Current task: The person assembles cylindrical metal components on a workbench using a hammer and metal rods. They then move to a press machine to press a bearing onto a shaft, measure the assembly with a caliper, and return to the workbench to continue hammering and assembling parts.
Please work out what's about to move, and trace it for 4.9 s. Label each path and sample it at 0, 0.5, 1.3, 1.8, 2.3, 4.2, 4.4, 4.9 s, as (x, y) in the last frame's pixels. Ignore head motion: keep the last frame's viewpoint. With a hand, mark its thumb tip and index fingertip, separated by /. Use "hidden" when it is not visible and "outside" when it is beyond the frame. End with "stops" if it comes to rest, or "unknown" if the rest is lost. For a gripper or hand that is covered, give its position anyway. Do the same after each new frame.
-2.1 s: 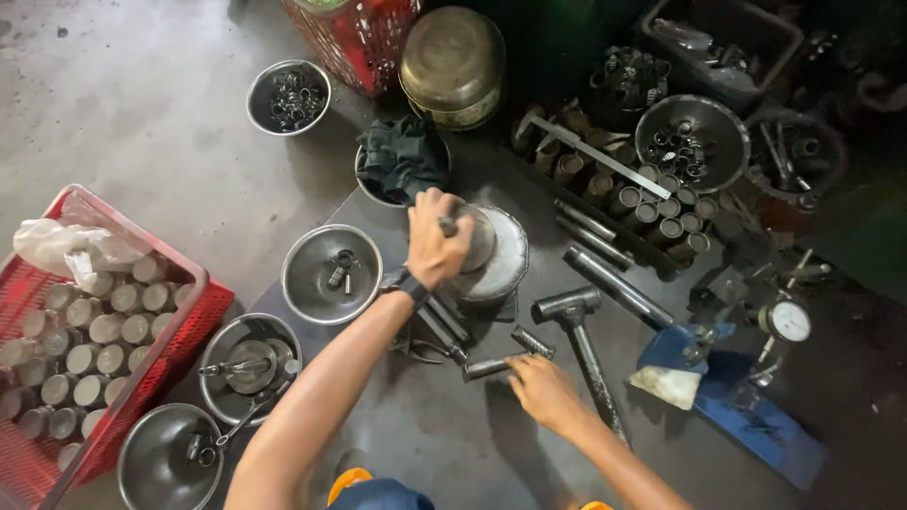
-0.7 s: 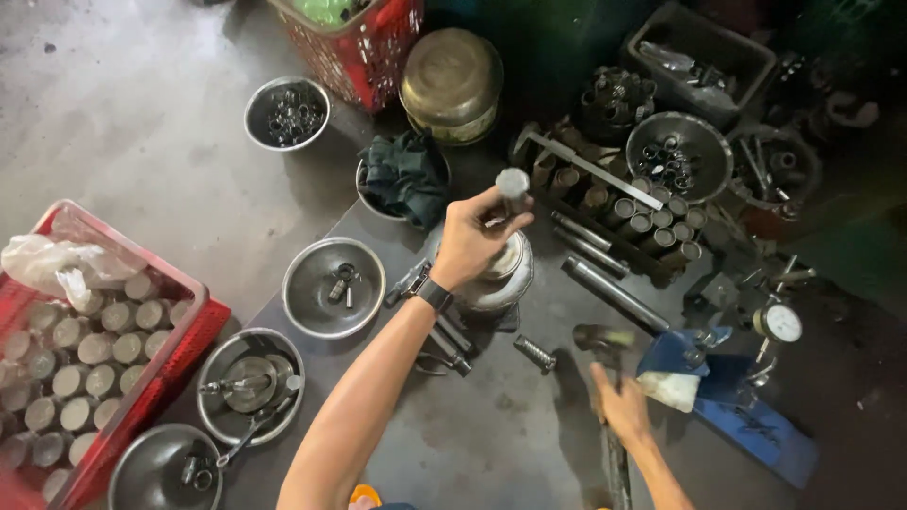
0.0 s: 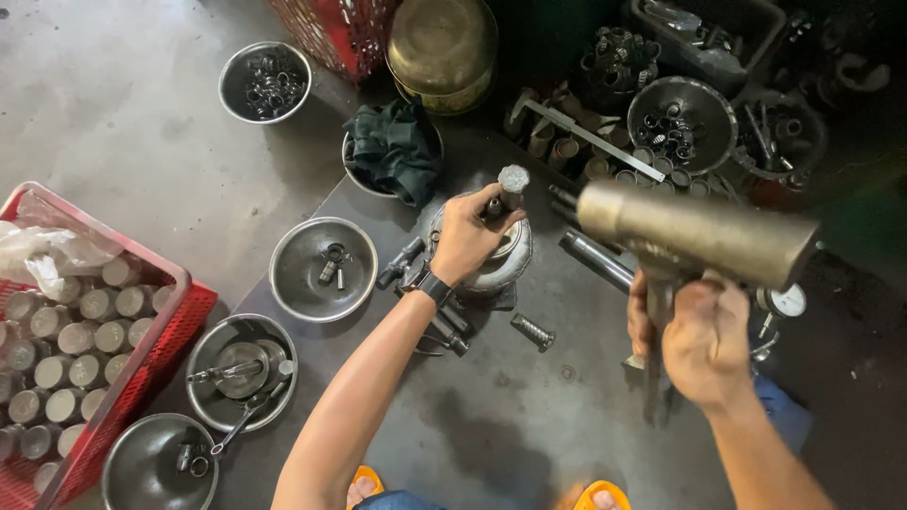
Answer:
steel crankshaft: (497, 242) (497, 242) (497, 242) (497, 242) (497, 242) hidden (341, 403) (388, 265)
short steel punch rod: (509, 191) (518, 194) (518, 203) (507, 189) (483, 408) (470, 409) stops
large metal hammer: (676, 276) (620, 162) outside (676, 270) (589, 356) stops
hollow metal stand with square base: (495, 266) (495, 266) (495, 266) (495, 266) (495, 266) (492, 215) (485, 231) (485, 233)
left hand: (524, 216)/(512, 200) (528, 218)/(516, 199) (522, 221)/(512, 197) (522, 214)/(509, 193) (476, 419)/(471, 404) unknown
right hand: (705, 275)/(636, 290) (607, 154)/(597, 181) (699, 131)/(672, 125) (642, 285)/(635, 287) (581, 373)/(596, 375) (473, 274)/(483, 257) (437, 264)/(446, 257) (477, 388)/(474, 363)

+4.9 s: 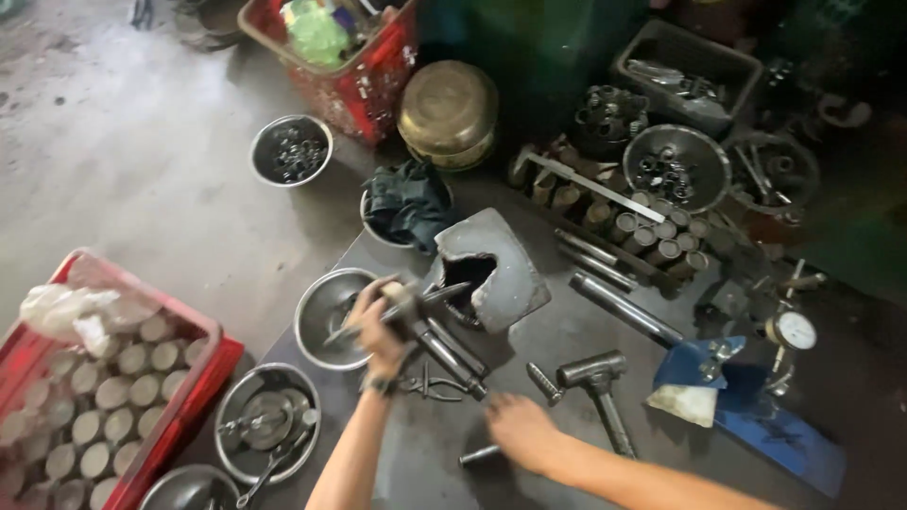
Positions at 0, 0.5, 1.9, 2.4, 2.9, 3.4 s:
steel crankshaft: (401, 310) (467, 283) (474, 291) stops
short steel punch rod: (485, 455) (567, 394) (471, 254) (484, 257) (473, 255) (469, 247)
large metal hammer: (602, 399) (602, 399) (609, 345) (672, 202) (560, 277) (599, 381)
left hand: (377, 304)/(386, 282) (462, 258)/(418, 219) (485, 268)/(481, 252) (489, 272)/(479, 259) (484, 270)/(477, 253) (483, 264)/(480, 249)
right hand: (493, 431)/(488, 406) (550, 416)/(555, 396) (596, 355)/(591, 368) (663, 256)/(627, 257) (564, 295)/(574, 301) (600, 399)/(617, 397)

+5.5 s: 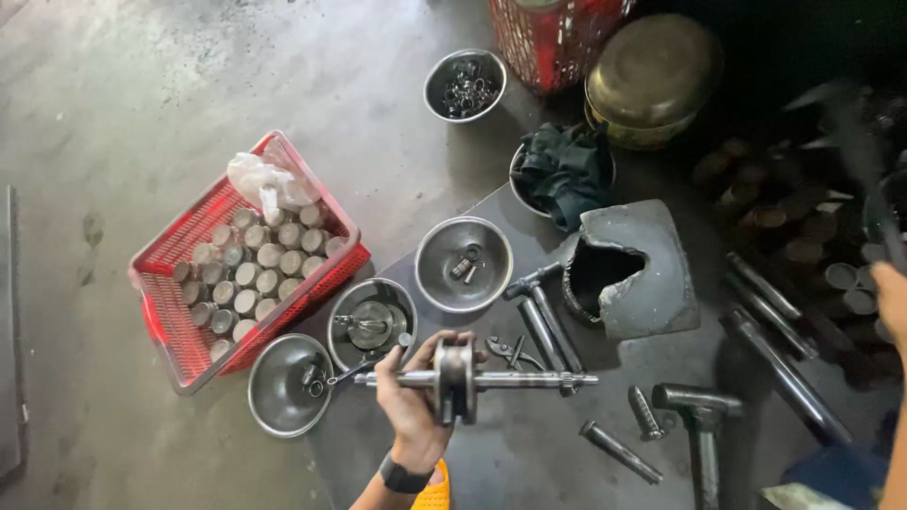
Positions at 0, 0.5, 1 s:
steel crankshaft: (456, 380) (460, 414) (461, 424)
vernier caliper: (867, 184) (774, 257) (583, 407)
left hand: (392, 349)/(453, 335) (387, 365)/(462, 358) (381, 375)/(460, 369)

